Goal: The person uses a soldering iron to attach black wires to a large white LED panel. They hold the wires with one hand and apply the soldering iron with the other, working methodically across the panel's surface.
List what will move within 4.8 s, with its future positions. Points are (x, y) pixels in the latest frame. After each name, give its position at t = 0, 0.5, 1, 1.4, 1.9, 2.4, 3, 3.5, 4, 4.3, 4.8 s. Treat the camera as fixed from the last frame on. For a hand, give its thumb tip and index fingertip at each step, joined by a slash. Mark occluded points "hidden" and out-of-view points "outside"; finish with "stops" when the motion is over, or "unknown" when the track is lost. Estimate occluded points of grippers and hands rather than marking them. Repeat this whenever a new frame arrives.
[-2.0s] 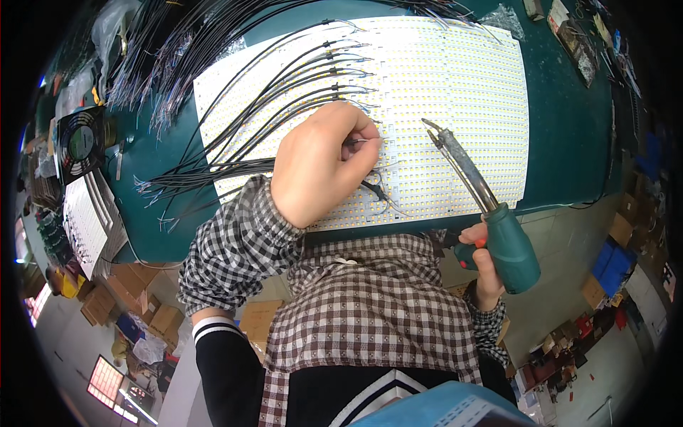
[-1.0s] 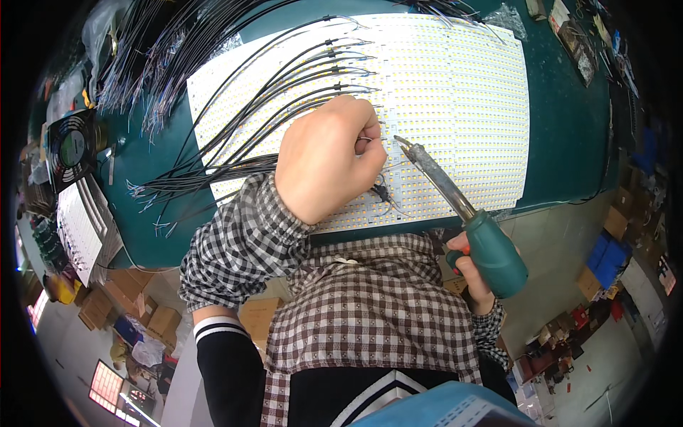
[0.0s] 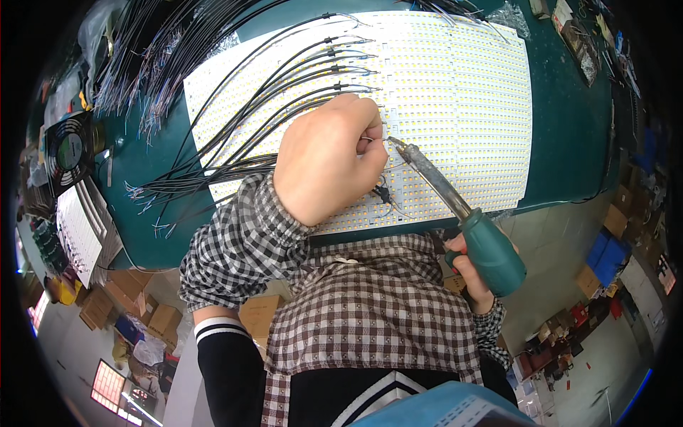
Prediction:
green soldering gun: (475, 221) (473, 220) (483, 220) (498, 214) (498, 217) (500, 215) (487, 211) (494, 215) (495, 223) (496, 223) (488, 230)
black wire: hidden hidden hidden hidden (246, 178) (246, 178) (229, 205) (243, 180) (249, 177) stops
right hand: (440, 258)/(462, 221) (441, 258)/(458, 226) (448, 257)/(457, 239) (463, 251)/(474, 224) (462, 253)/(471, 228) (462, 250)/(474, 222) (456, 240)/(471, 218) (459, 248)/(475, 221) (461, 256)/(475, 224) (461, 256)/(479, 219) (452, 265)/(468, 231)

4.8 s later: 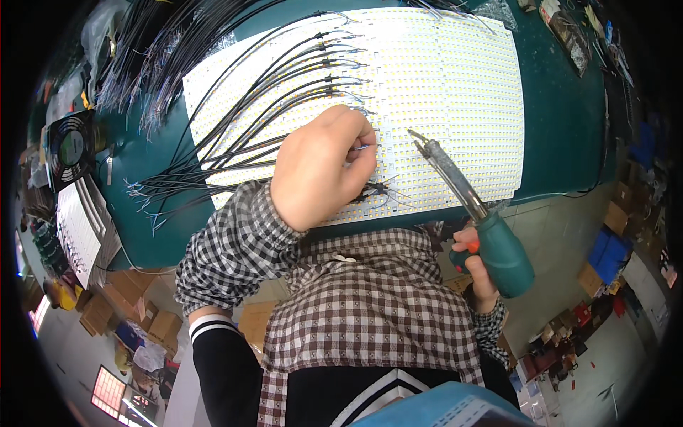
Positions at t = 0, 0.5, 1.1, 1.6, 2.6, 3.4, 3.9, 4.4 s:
green soldering gun: (488, 223) (473, 225) (468, 222) (475, 223) (487, 215) stops
black wire: hidden hidden hidden hidden (260, 190) (236, 196) (262, 193) (250, 183)
left hand: (368, 149)/(363, 146) (367, 148)/(365, 142) (366, 148)/(365, 143) (365, 148)/(364, 142) (346, 208)/(342, 195) (339, 179)/(346, 172) (348, 205)/(356, 192) (351, 174)/(356, 162)
right hand: (452, 259)/(467, 224) (440, 263)/(460, 224) (437, 259)/(458, 220) (439, 260)/(458, 224) (460, 251)/(464, 228) (457, 252)/(464, 226) stops

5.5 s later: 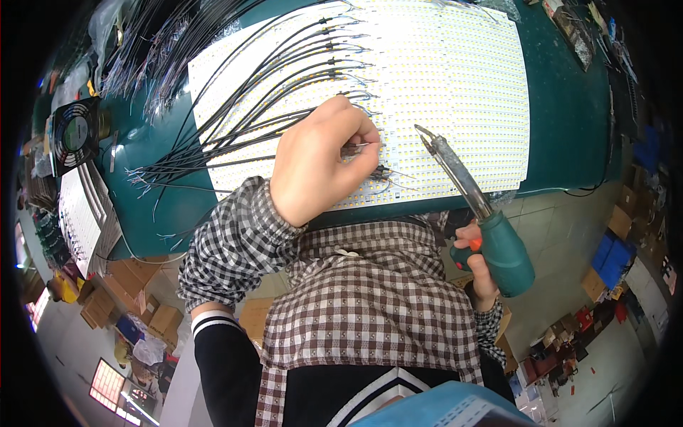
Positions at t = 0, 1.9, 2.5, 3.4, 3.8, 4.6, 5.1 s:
green soldering gun: (491, 221) (478, 228) (470, 225) (479, 216) (486, 209) (501, 216) (501, 218)
black wire: (252, 160) hidden (252, 159) (240, 163) (244, 146) stops
black wire: hidden hidden hidden hidden hidden (250, 194) (251, 179)
right hand: (457, 258)/(472, 220) (443, 266)/(459, 235) (438, 262)/(458, 227) (449, 247)/(469, 215) (457, 241)/(474, 212) (465, 251)/(476, 224) (464, 255)/(478, 224)

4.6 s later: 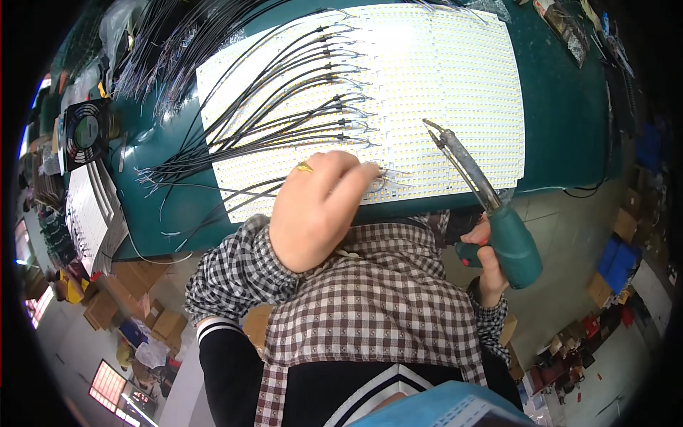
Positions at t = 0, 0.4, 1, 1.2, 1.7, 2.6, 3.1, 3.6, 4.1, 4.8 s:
green soldering gun: (501, 215) (501, 217) (502, 218) (496, 219) (496, 221) (470, 230) (467, 229) (477, 231) (489, 226) (496, 226)
black wire: (256, 192) (257, 178) (260, 197) (261, 200) (262, 191) (264, 187) (264, 187) (264, 186) (262, 171) (262, 171)
left hand: (359, 190)/(368, 175) (343, 159)/(360, 147) (370, 183)/(370, 179) (371, 184)/(369, 179) (366, 166)/(367, 161) (371, 164)/(366, 159) (371, 164)/(366, 159) (371, 162)/(366, 159) (335, 168)/(340, 155) (360, 189)/(357, 171)
right hand: (465, 250)/(476, 223) (464, 253)/(478, 223) (472, 255)/(476, 229) (465, 256)/(472, 229) (467, 256)/(477, 219) (440, 266)/(460, 229) (438, 265)/(459, 227) (442, 266)/(459, 235) (458, 261)/(468, 235) (465, 261)/(474, 233)

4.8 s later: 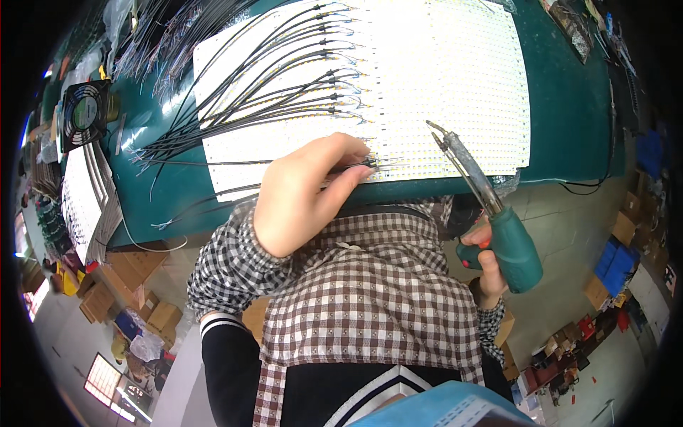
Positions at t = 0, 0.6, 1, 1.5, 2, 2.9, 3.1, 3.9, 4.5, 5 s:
green soldering gun: (502, 218) (499, 215) (498, 216) (486, 224) (478, 225) (473, 225) (473, 225) (470, 224) (477, 224) (490, 209)
black wire: (248, 188) (302, 176) (349, 159) (351, 159) (351, 158) (354, 163) (354, 163) (357, 163) hidden hidden
left hand: (362, 172)/(360, 154) (374, 164)/(380, 154) (363, 159)/(360, 153) (366, 154)/(363, 149) (365, 153)/(363, 148) (365, 155)/(365, 152) (367, 155)/(366, 152) (367, 155)/(366, 152) (369, 158)/(366, 155) (372, 182)/(372, 169)
right hand: (470, 253)/(478, 225) (467, 253)/(477, 223) (468, 253)/(477, 223) (452, 262)/(463, 231) (444, 262)/(459, 233) (441, 262)/(459, 228) (441, 262)/(458, 229) (440, 261)/(456, 230) (443, 261)/(463, 227) (464, 237)/(472, 219)

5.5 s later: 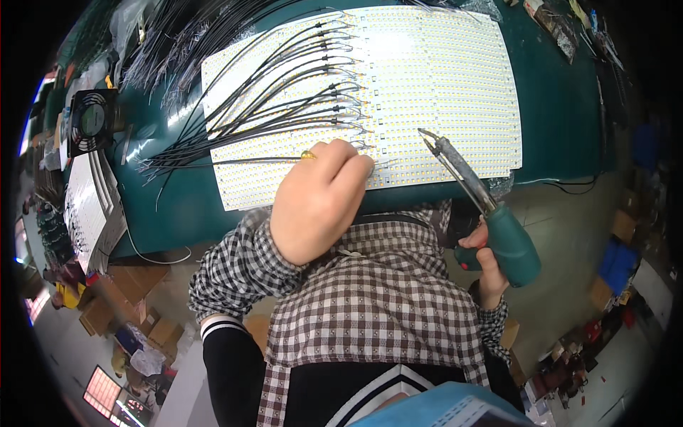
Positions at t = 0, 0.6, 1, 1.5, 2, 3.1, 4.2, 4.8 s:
green soldering gun: (496, 217) (502, 219) (500, 219) (494, 228) (475, 240) (462, 241) (552, 137) (550, 118)
black wire: (376, 167) (376, 176) (352, 180) (355, 182) (357, 180) (359, 182) (334, 185) (334, 185)
left hand: (365, 178)/(370, 165) (361, 182)/(367, 178) (364, 177)/(361, 175) (366, 176)/(365, 173) (368, 176)/(365, 173) (370, 180)/(367, 175) (332, 197)/(344, 154) (293, 216)/(277, 190)
right hand: (476, 251)/(470, 236) (482, 254)/(472, 237) (479, 256)/(473, 226) (467, 264)/(475, 229) (447, 277)/(456, 254) (438, 274)/(454, 240) (561, 169)/(529, 138) (561, 144)/(530, 122)

